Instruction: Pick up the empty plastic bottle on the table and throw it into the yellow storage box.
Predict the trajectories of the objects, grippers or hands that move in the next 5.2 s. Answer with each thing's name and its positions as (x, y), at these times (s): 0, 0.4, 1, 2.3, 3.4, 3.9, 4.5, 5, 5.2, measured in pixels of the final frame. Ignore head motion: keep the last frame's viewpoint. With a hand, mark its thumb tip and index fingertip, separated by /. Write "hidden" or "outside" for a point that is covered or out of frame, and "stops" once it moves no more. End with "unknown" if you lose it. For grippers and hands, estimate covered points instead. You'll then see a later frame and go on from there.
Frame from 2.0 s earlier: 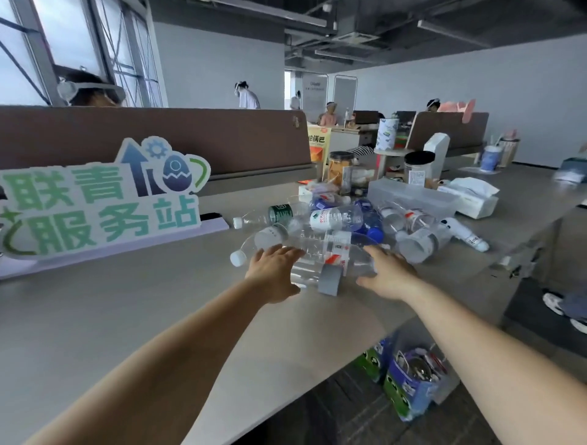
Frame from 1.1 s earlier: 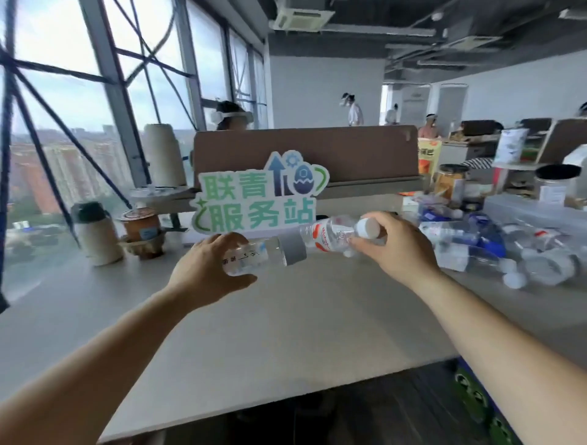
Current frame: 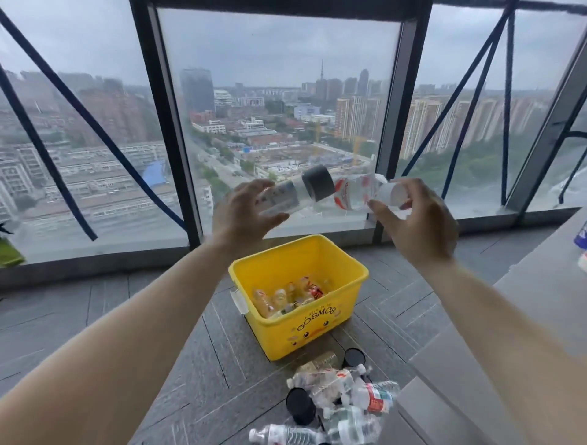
clear bottle with wide grey cap: (293, 193) (290, 280) hidden hidden hidden hidden hidden hidden hidden
clear bottle with red-white label and white cap: (365, 192) (312, 273) hidden hidden hidden hidden hidden hidden hidden
clear bottle with white-grey label: hidden hidden hidden hidden hidden (491, 327) (324, 196) (291, 179) (292, 158)
clear bottle with white-grey label: hidden hidden hidden hidden hidden outside (411, 230) (334, 187) (329, 165)
left hand: (286, 209)/(270, 176) (282, 237)/(273, 203) (512, 302)/(496, 246) unknown
right hand: (370, 200)/(393, 185) (362, 241)/(379, 218) outside unknown

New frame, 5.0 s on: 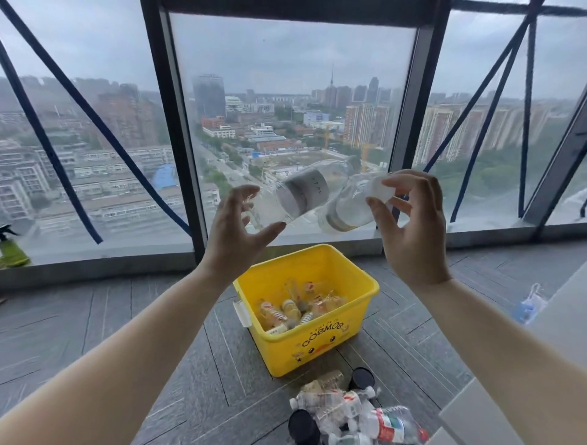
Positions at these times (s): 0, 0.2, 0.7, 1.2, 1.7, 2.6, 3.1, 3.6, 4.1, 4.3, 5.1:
clear bottle with white-grey label: (302, 193) (303, 168) (296, 292) hidden hidden hidden hidden hidden hidden hidden hidden
clear bottle with white-grey label: (353, 205) (348, 180) hidden hidden hidden hidden hidden hidden hidden hidden hidden
clear bottle with white-grey label: hidden hidden hidden hidden hidden hidden hidden hidden outside (400, 339) (286, 213)
clear bottle with white, green and red label: hidden hidden hidden hidden hidden hidden hidden hidden outside outside (332, 199)
left hand: (283, 225)/(257, 189) (288, 193)/(265, 162) (299, 243)/(291, 209) (396, 265)/(393, 219) outside unknown
right hand: (372, 196)/(385, 182) (363, 168)/(380, 159) (350, 256)/(359, 229) (423, 267)/(432, 234) outside unknown

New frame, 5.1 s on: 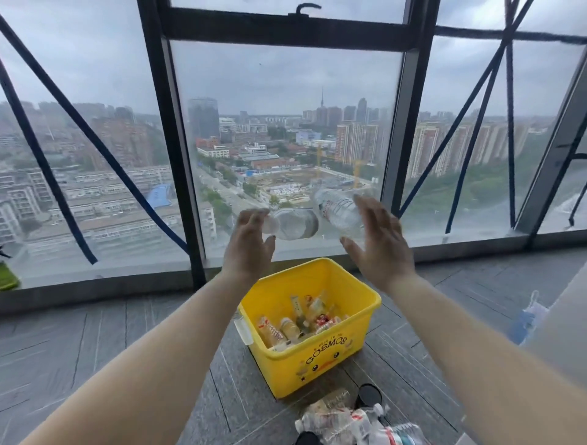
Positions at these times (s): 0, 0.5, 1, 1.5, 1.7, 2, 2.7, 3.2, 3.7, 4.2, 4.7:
left hand: (278, 238)/(262, 206) (316, 282)/(305, 238) outside unknown
right hand: (340, 236)/(358, 195) (375, 300)/(384, 269) outside unknown

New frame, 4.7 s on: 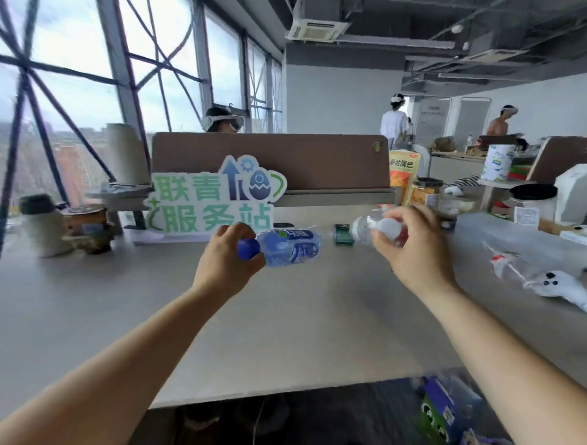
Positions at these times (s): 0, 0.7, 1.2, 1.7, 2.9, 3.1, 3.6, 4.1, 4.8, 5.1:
blue-label bottle with blue cap: (284, 247) outside outside outside hidden hidden hidden hidden hidden hidden
clear bottle with white label and white cap: (376, 229) outside outside outside hidden hidden hidden hidden hidden hidden
blue-label bottle with blue cap: (422, 248) (422, 248) (422, 248) (422, 248) (422, 248) (422, 248) (422, 248) (408, 241) (294, 228) (3, 249)
capless clear bottle with red-white label: (506, 266) (506, 266) (506, 266) (506, 266) (506, 266) (506, 266) (503, 264) (499, 262) (348, 243) (128, 237)
left hand: (259, 256)/(253, 240) outside unknown
right hand: (377, 234)/(386, 220) outside outside outside (187, 257)/(206, 230) (325, 255)/(338, 237) (449, 261)/(463, 242) (484, 256)/(495, 241) (342, 232)/(353, 222) (125, 230)/(151, 230)

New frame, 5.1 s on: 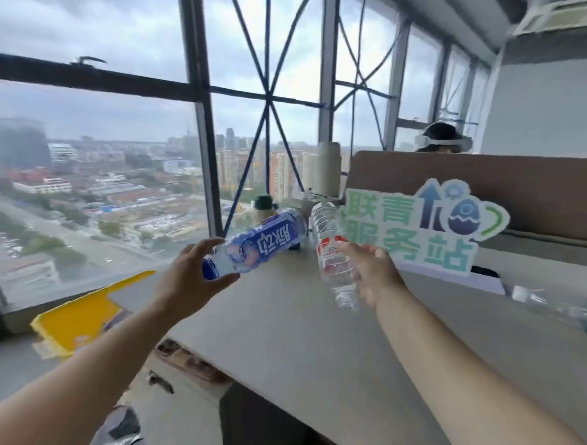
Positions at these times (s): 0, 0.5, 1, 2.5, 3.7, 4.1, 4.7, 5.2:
blue-label bottle with blue cap: (259, 243) (65, 246) (67, 205) (101, 329) stops
capless clear bottle with red-white label: (332, 251) (75, 232) (27, 177) hidden hidden hidden hidden hidden
left hand: (235, 278)/(222, 242) (2, 272)/outside outside (64, 231)/(67, 218) (412, 291)/(419, 269) (492, 304)/(492, 276) (574, 320)/(568, 280) (525, 317)/(519, 286)
right hand: (334, 246)/(351, 248) (98, 229)/(123, 227) (57, 192)/(86, 176) (107, 234)/(126, 225) (524, 348)/(570, 343) outside outside outside

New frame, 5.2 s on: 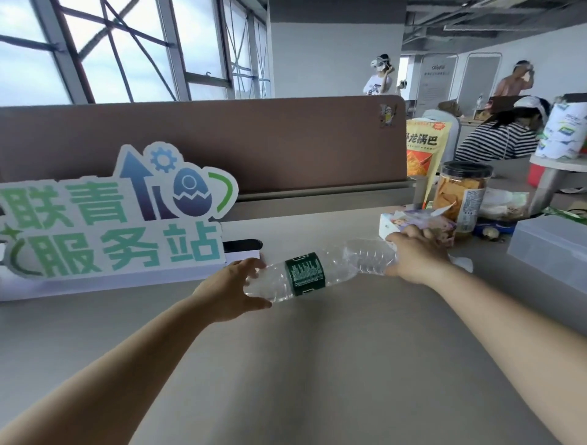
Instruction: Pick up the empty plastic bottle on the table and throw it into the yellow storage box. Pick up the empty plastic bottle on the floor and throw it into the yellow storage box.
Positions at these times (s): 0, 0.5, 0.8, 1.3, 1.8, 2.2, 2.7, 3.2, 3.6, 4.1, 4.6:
clear bottle with dark green label: (303, 274) outside outside hidden hidden outside outside stops
large clear bottle with white cap: (390, 258) (94, 298) outside hidden hidden hidden outside hidden hidden hidden hidden
left hand: (271, 303)/(265, 263) outside outside unknown
right hand: (382, 269)/(386, 234) (82, 312)/(116, 265) outside unknown

